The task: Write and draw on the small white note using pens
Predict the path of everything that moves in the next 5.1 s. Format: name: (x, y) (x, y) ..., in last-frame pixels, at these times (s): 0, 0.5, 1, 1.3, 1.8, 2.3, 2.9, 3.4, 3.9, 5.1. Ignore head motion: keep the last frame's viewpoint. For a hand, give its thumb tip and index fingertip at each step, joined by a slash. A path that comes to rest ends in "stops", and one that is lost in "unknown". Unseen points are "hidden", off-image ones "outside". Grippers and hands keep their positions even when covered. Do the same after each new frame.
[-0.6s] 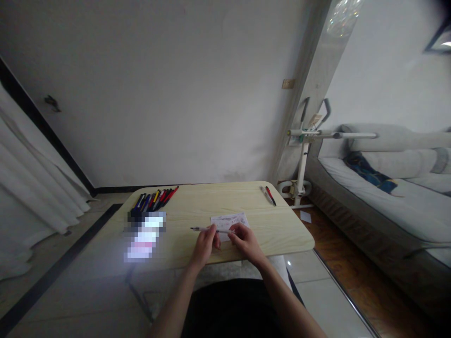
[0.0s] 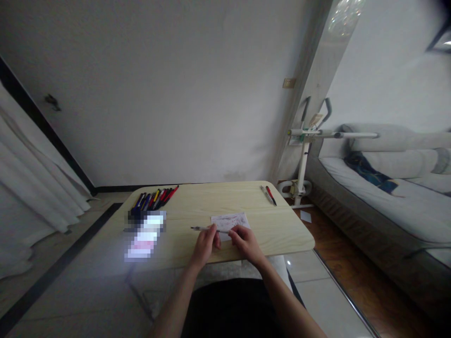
left hand: (215, 226)/(220, 245) (216, 226)/(219, 245) (215, 226)/(219, 245) (215, 226)/(220, 245) (216, 226)/(220, 246) (216, 226)/(220, 240) (214, 221)/(219, 233) (211, 221)/(215, 234) (210, 221)/(215, 234) (209, 222)/(215, 227)
right hand: (231, 232)/(231, 239) (231, 231)/(230, 237) (231, 233)/(231, 236) (230, 234)/(230, 231) (232, 231)/(231, 241) (231, 234)/(231, 232) (226, 229)/(227, 225) stops

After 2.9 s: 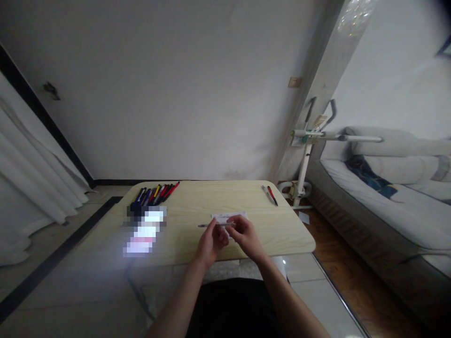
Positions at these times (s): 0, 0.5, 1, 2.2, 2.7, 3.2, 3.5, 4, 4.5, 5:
left hand: (216, 219)/(220, 231) (212, 218)/(216, 232) (212, 219)/(216, 232) (210, 220)/(216, 225) (210, 220)/(218, 223) stops

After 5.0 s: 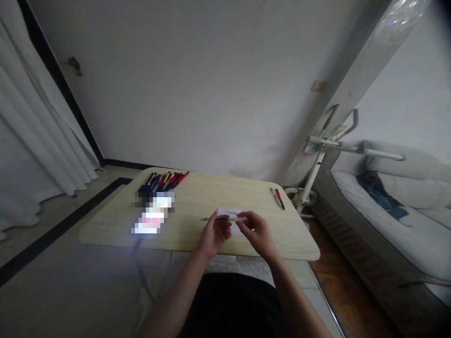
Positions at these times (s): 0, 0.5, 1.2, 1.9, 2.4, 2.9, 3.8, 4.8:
translucent white pen barrel: (238, 219) (239, 218) (240, 219) (241, 219) (241, 219) (243, 220) (245, 220) (257, 225)
right hand: (241, 222)/(239, 218) (241, 222)/(240, 217) (243, 222)/(242, 217) (246, 224)/(244, 218) (245, 223)/(244, 218) (246, 223)/(245, 218) (247, 223)/(246, 219) (255, 229)/(252, 224)

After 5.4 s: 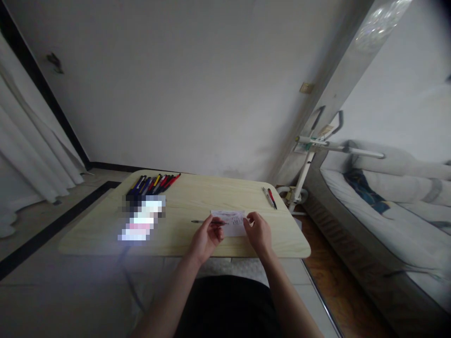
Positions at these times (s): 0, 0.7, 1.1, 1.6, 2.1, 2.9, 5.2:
right hand: (246, 220)/(248, 220) (250, 222)/(247, 224) (235, 231)/(234, 224) (234, 232)/(234, 231) stops

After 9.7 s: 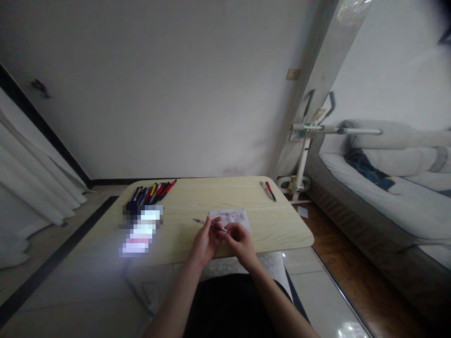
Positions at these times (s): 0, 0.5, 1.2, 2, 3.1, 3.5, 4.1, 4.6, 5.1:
left hand: (211, 219)/(220, 219) (212, 219)/(220, 219) (216, 221)/(224, 222) (220, 224)/(219, 228) (220, 223)/(222, 227) stops
right hand: (223, 235)/(225, 230) (224, 235)/(225, 233) (225, 234)/(227, 233) (228, 234)/(230, 233) (232, 231)/(233, 230) (232, 231)/(233, 230) (232, 231)/(233, 230) (233, 230)/(235, 228) (236, 228)/(237, 226)

